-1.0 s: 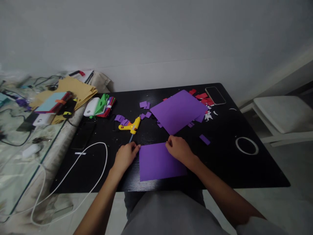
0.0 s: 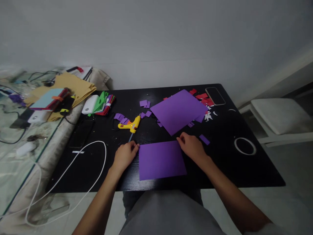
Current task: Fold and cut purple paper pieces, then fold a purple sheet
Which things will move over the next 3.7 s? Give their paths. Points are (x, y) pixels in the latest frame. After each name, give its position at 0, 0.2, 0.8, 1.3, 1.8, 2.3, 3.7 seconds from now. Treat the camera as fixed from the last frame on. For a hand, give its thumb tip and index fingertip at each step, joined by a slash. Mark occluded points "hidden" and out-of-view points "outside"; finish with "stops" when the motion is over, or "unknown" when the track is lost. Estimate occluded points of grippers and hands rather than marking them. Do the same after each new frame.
left hand: (138, 145)/(136, 151) (139, 145)/(136, 151) (138, 144)/(135, 151) (137, 145)/(135, 152) (138, 146)/(135, 153) (150, 158)/(153, 153) (154, 157)/(154, 153)
right hand: (178, 138)/(179, 141) (181, 138)/(183, 141) (175, 140)/(176, 141) (175, 140)/(176, 140) (175, 141)/(175, 142) (181, 172)/(173, 164) (173, 149)/(172, 146)

